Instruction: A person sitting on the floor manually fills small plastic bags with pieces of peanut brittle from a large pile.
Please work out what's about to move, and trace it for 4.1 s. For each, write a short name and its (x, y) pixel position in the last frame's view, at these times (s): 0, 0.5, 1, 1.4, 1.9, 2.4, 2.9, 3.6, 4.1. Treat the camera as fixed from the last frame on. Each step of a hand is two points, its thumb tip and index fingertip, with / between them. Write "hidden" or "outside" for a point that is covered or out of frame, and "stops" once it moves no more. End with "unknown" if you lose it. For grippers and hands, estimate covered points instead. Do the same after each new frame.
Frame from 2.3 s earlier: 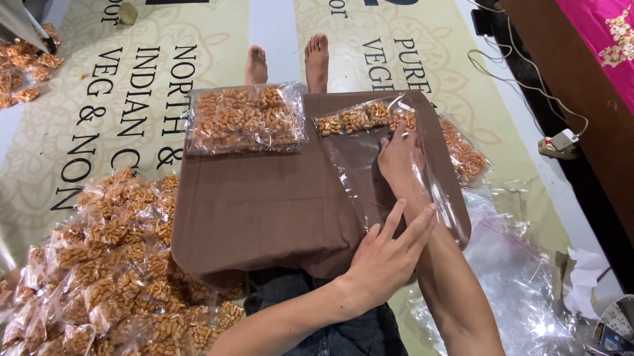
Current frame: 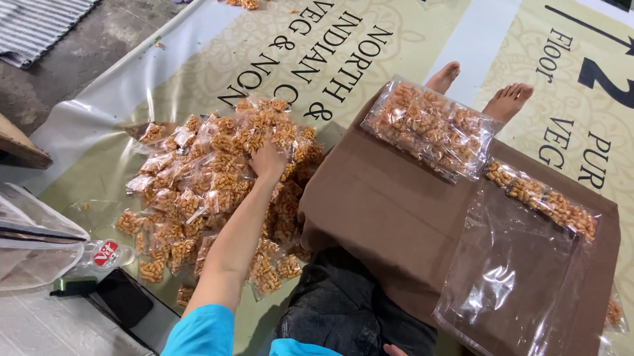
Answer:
large clear plastic bag: (517, 259) (517, 259) (517, 259) (517, 259) (517, 259) (517, 259) (525, 275) (522, 269) (522, 271)
small wrapped peanut brittle piece: hidden hidden (293, 160) (387, 305) (404, 342) outside outside (512, 286) (515, 226)
left hand: (289, 154)/(273, 145) (295, 152)/(288, 143) (309, 160)/(306, 159) (410, 307)/(419, 297) (424, 337)/(429, 321) outside (490, 353)/(516, 333) outside/(554, 353) outside

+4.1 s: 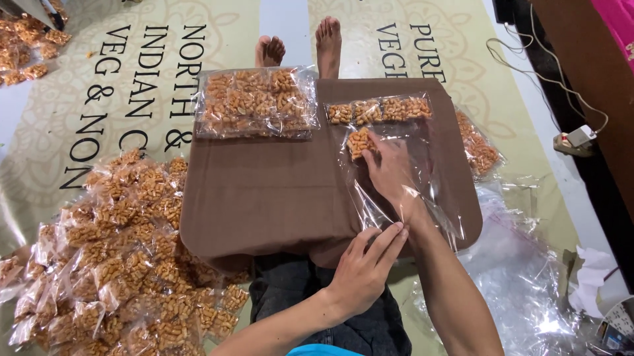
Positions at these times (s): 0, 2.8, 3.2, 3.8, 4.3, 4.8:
small wrapped peanut brittle piece: (359, 143) (346, 139) stops
small wrapped peanut brittle piece: hidden (141, 223) (263, 312) (339, 313) (416, 289) (412, 270)
left hand: (385, 261)/(404, 231) (121, 224)/(115, 215) (258, 307)/(255, 299) (335, 328)/(336, 300) (374, 291)/(373, 279) (385, 271)/(386, 241)
right hand: (366, 154)/(369, 134) (334, 319)/(319, 305) (279, 327)/(271, 300) (336, 323)/(340, 300) (419, 298)/(422, 292) (419, 280)/(418, 265)

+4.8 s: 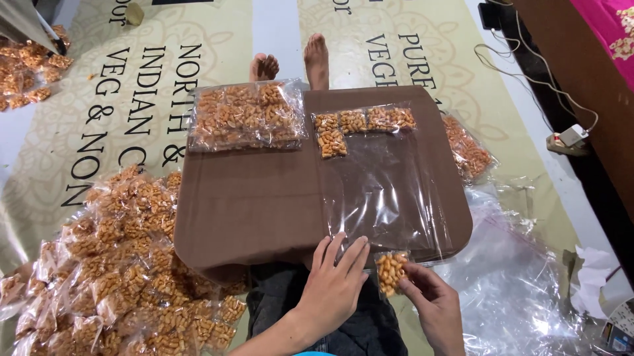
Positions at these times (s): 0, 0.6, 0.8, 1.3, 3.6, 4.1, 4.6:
small wrapped peanut brittle piece: (391, 273) (360, 226) (361, 221) (352, 170) (352, 150) stops
left hand: (366, 276)/(365, 245) (359, 278)/(367, 247) (357, 282)/(368, 253) (360, 274)/(368, 245) (268, 322)/(281, 329) (192, 300)/(203, 295) (45, 244)/(37, 269)
right hand: (404, 283)/(402, 268) (358, 255)/(364, 227) (360, 250)/(362, 219) (358, 178)/(357, 157) unknown

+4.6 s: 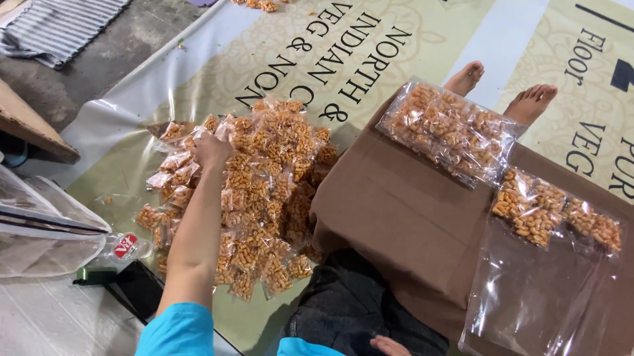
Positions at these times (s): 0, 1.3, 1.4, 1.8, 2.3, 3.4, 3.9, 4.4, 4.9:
large clear plastic bag: (543, 272) (543, 272) (543, 272) (543, 272) (543, 272) (555, 288) (557, 290) (547, 283) (551, 285)
small wrapped peanut brittle piece: hidden (414, 311) (418, 315) (435, 355) outside outside (557, 318) (580, 255) (581, 250)
left hand: (228, 131)/(212, 144) (431, 338)/(439, 276) (438, 327)/(447, 311) (445, 345)/(475, 349) outside outside outside outside outside
right hand: (385, 347)/(376, 339) (432, 325)/(425, 307) (438, 329)/(433, 308) (463, 352)/(460, 335) outside outside outside/(540, 349) (547, 264)/(573, 256) (556, 263)/(569, 256)

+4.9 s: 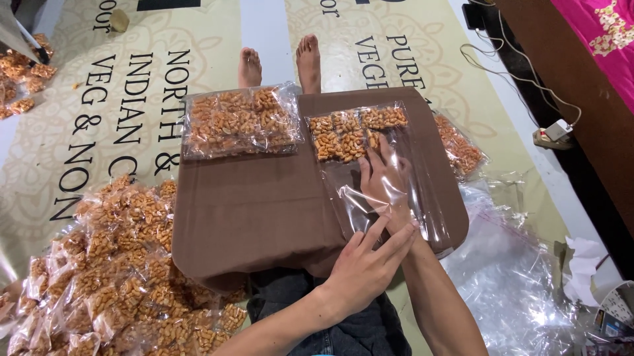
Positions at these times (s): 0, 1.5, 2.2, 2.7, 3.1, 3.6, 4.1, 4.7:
small wrapped peanut brittle piece: hidden hidden (23, 282) (29, 281) (123, 271) (247, 269) (284, 260) (335, 292)
left hand: (391, 258)/(411, 228) (106, 304)/(100, 299) (14, 285)/(37, 303) (47, 286)/(47, 284) (105, 272)/(90, 257) (242, 270)/(186, 232) (287, 273)/(276, 258) (332, 308)/(323, 282)
right hand: (362, 162)/(368, 151) (372, 321)/(349, 310) (357, 312)/(342, 292) (361, 311)/(346, 293) (303, 331)/(284, 295) (271, 274)/(262, 253) (294, 273)/(287, 252) (345, 309)/(360, 293)

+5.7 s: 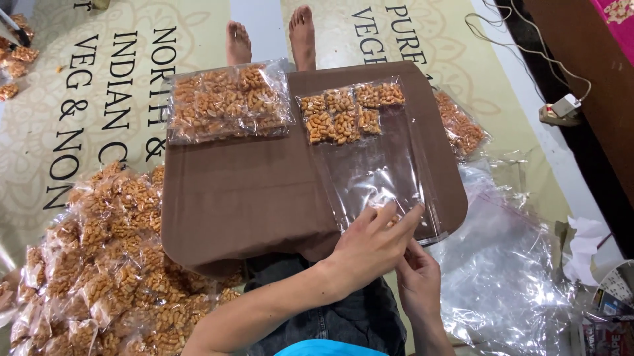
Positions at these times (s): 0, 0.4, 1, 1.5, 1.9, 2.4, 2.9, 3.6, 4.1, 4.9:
large clear plastic bag: (367, 161) (365, 164) (374, 161) (373, 162) (373, 168) (365, 174) (348, 198) (356, 153) (359, 151) (362, 163)
small wrapped peanut brittle piece: (391, 94) (391, 94) (391, 94) (391, 94) (391, 94) (386, 105) (383, 133) (395, 149) (394, 148) (396, 163)
small wrapped peanut brittle piece: (319, 128) (319, 128) (319, 128) (319, 128) (319, 128) (314, 140) (307, 162) (317, 177) (322, 176) (322, 186)
small wrapped peanut brittle piece: (344, 129) (344, 129) (344, 129) (344, 129) (344, 129) (340, 139) (333, 164) (343, 177) (343, 176) (342, 189)
small wrapped peanut brittle piece: (369, 121) (369, 121) (369, 121) (369, 121) (369, 121) (364, 131) (359, 158) (368, 174) (368, 175) (370, 191)
small wrapped peanut brittle piece: (368, 188) (382, 162) (396, 125) (392, 120) (392, 120) (386, 129) (381, 160) (387, 177) (387, 177) (387, 195)
left hand: (394, 236)/(409, 214) (416, 223)/(433, 209) (417, 243)/(438, 219) (414, 250)/(437, 218) (310, 178)/(328, 153) (314, 175)/(309, 171) (302, 212)/(304, 192) (303, 179)/(299, 198) (301, 173)/(296, 165) (304, 166)/(292, 136)
right hand: (393, 253)/(395, 229) (380, 198)/(402, 161) (379, 147)/(404, 128) (384, 164)/(402, 139) (490, 223)/(471, 215) (421, 159)/(410, 137) (398, 211)/(387, 195) (416, 170)/(413, 180) (400, 169)/(414, 161) (396, 167)/(399, 135)

